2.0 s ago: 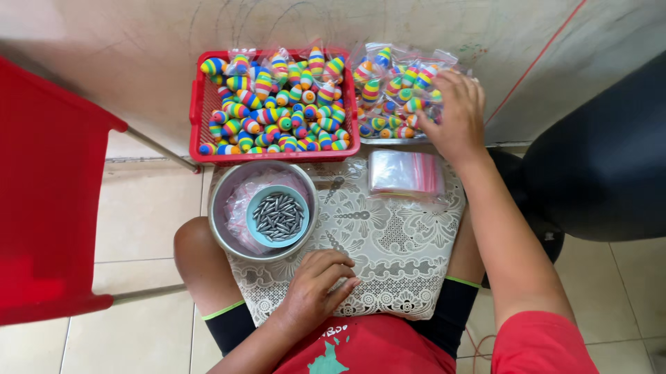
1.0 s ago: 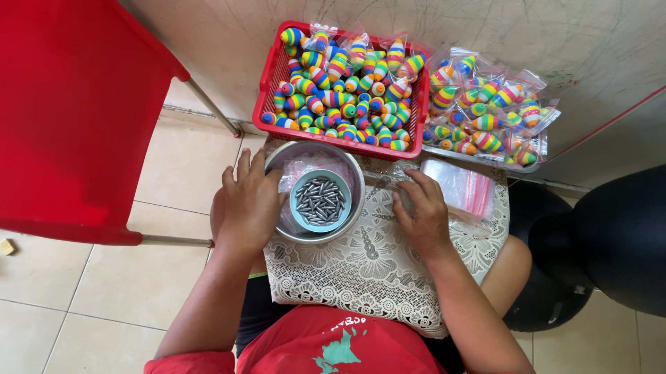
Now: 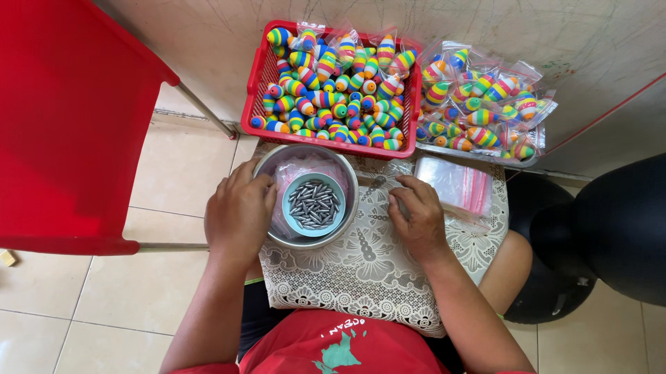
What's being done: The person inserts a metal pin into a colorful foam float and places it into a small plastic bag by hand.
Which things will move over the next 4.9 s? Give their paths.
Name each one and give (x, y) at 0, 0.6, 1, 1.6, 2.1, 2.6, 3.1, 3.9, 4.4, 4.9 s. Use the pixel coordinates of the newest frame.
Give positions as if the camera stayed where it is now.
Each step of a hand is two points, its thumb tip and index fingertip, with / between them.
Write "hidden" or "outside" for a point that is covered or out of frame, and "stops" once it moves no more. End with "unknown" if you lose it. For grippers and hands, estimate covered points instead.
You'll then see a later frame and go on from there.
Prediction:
small clear zip bag: hidden (292, 155) (374, 178) (373, 198) (371, 195) (380, 184) (380, 200) (382, 203) (374, 207) (367, 218)
left hand: (274, 188)/(270, 188) (277, 167)/(278, 169) (355, 193)/(354, 181) (377, 197)/(372, 175) (357, 176)/(351, 163) (337, 193)/(329, 169) (378, 222)/(388, 188) (389, 232)/(389, 188) (381, 221)/(379, 192) (378, 219)/(386, 204)
right hand: (392, 195)/(391, 195) (395, 193)/(392, 192) (382, 219)/(373, 206) (377, 217)/(382, 215) (380, 208)/(379, 203) (402, 195)/(400, 196) (388, 202)/(385, 202) (388, 201)/(387, 229) (372, 218)/(385, 208) (375, 236)/(368, 206)

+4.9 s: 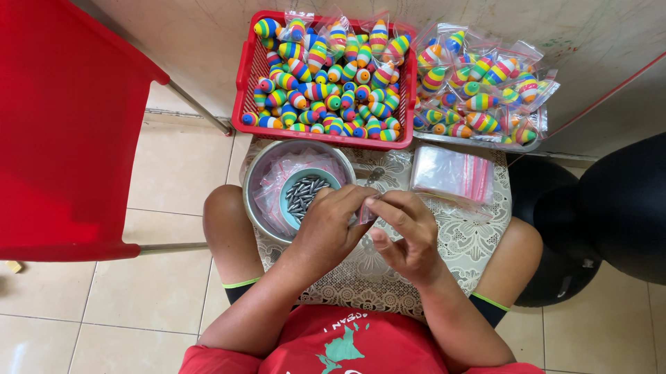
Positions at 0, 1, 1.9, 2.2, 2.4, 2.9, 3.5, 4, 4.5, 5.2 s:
small clear zip bag: (365, 211) (383, 230) (384, 223) (392, 220) (387, 221) (381, 221) (372, 222) (364, 231) (358, 220) (329, 206)
left hand: (377, 212)/(384, 196) (366, 232)/(376, 243) (371, 232)/(358, 172) (399, 234)/(401, 205) (393, 241)/(398, 203) (387, 230)/(392, 199) (388, 238)/(385, 198) (387, 248)/(382, 208) (375, 231)/(372, 204) (351, 212)/(345, 184)
right hand: (374, 230)/(365, 199) (401, 225)/(399, 227) (412, 222)/(409, 232) (401, 223)/(386, 225) (382, 237)/(377, 228) (390, 223)/(373, 221) (377, 233)/(371, 235) (375, 245)/(371, 246) (372, 234)/(359, 220) (395, 188)/(378, 177)

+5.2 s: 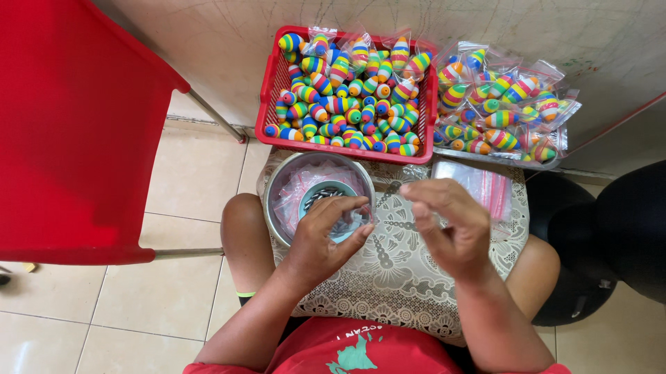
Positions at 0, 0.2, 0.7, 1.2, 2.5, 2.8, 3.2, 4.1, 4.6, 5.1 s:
small clear zip bag: (350, 220) (335, 215) (338, 212) (339, 212) (357, 192) (378, 205) (385, 207) (377, 208) stops
rainbow striped foam float: hidden hidden hidden hidden (405, 173) (396, 199) (401, 204) (374, 208) stops
left hand: (372, 227)/(367, 199) (351, 219)/(351, 193) (346, 217)/(352, 197) (351, 218)/(355, 198) (379, 206)/(363, 163) (402, 220)/(395, 180) (407, 220)/(404, 185) (396, 227)/(364, 170) (393, 221)/(379, 179) (390, 218)/(384, 192)
right hand: (420, 207)/(402, 194) (470, 120)/(459, 107) (341, 80)/(335, 68) (313, 78)/(304, 64) (417, 184)/(419, 158) (406, 212)/(415, 185) (399, 218)/(418, 193) (413, 215)/(405, 217) (411, 224)/(403, 226) (416, 221)/(408, 226)

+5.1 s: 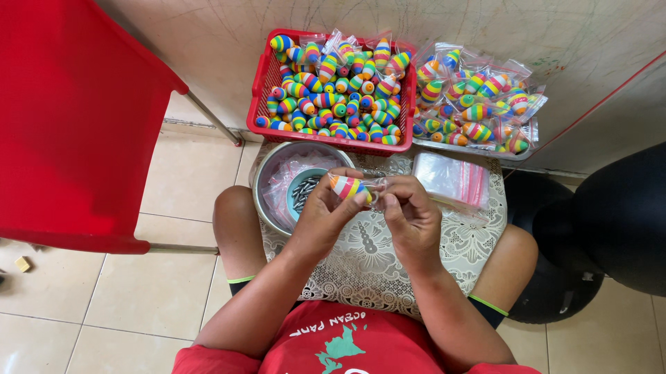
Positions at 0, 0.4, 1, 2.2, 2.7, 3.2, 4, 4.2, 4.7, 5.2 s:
small clear zip bag: (356, 190) (360, 194) (360, 197) (369, 206) (368, 207) (368, 208) (368, 209) (369, 209) (367, 213) (363, 208)
rainbow striped foam float: (351, 190) (354, 194) (356, 201) (366, 211) (364, 213) (365, 214) (367, 216) (368, 216) (365, 221) (353, 216)
left hand: (366, 195)/(362, 174) (360, 196)/(358, 182) (372, 196)/(369, 176) (372, 199)/(370, 202) (374, 200)/(370, 201) (374, 199)/(370, 204) (367, 193)/(370, 200) (367, 194)/(370, 200) (367, 197)/(367, 203) (371, 202)/(365, 203)
right hand: (388, 195)/(381, 201) (384, 196)/(379, 193) (374, 200)/(374, 198) (377, 207)/(376, 204) (376, 208)/(374, 208) (376, 208)/(375, 209) (376, 201)/(374, 200) (377, 200)/(375, 199) (375, 207)/(373, 208) (369, 208)/(369, 209)

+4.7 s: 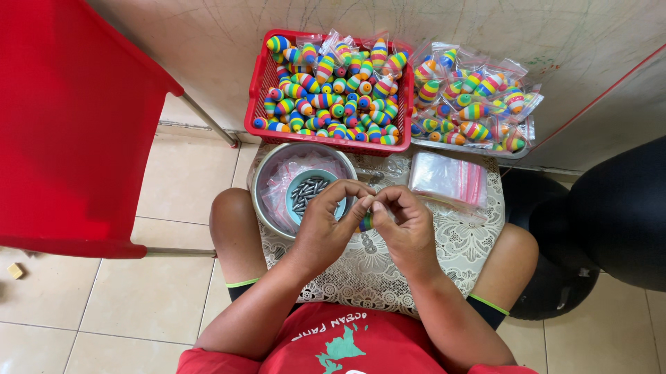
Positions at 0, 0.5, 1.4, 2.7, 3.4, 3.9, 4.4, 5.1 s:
small clear zip bag: (367, 213) (364, 208) (349, 196) (368, 216) (379, 212) (379, 210) (436, 160) (461, 64)
rainbow striped foam float: (365, 221) (353, 216) (342, 198) (365, 219) (376, 216) (378, 214) (436, 161) (461, 65)
left hand: (368, 197)/(368, 203) (371, 202)/(365, 203) (344, 183)/(344, 191) (375, 216)/(372, 209) (377, 213)/(380, 211) (377, 208)/(381, 205) (353, 193)/(356, 193) (360, 200)/(362, 199)
right hand: (375, 206)/(373, 208) (369, 208)/(369, 209) (370, 221)/(369, 223) (381, 217)/(378, 221) (388, 214)/(384, 214) (386, 213)/(381, 210) (460, 159)/(456, 160) (474, 46)/(473, 56)

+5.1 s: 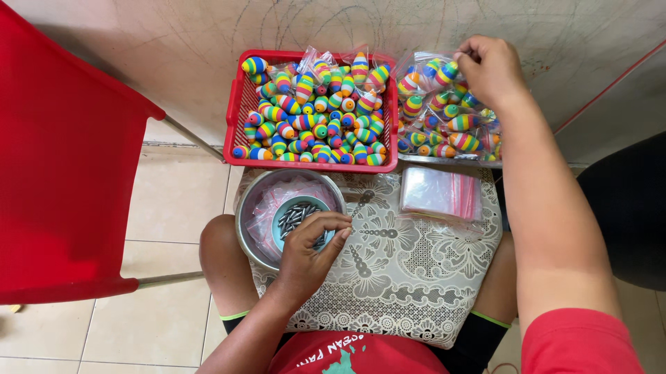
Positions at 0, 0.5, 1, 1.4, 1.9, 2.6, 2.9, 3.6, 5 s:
small clear zip bag: hidden hidden hidden hidden hidden (292, 185) (340, 202) (359, 226) (368, 252)
left hand: (347, 231)/(349, 229) (350, 232)/(352, 231) (296, 210)/(296, 208) (264, 218)/(257, 207) (268, 219)/(260, 218) (273, 182)/(281, 175) (334, 205)/(325, 168) (362, 235)/(357, 212) (358, 253)/(371, 234)
right hand: (458, 54)/(458, 64) (449, 69)/(454, 64) (473, 80)/(473, 78) (410, 188)/(407, 192) (370, 229)/(371, 230) (373, 227)/(375, 226) (374, 219)/(376, 199) (373, 229)/(369, 225) (367, 270)/(365, 265)

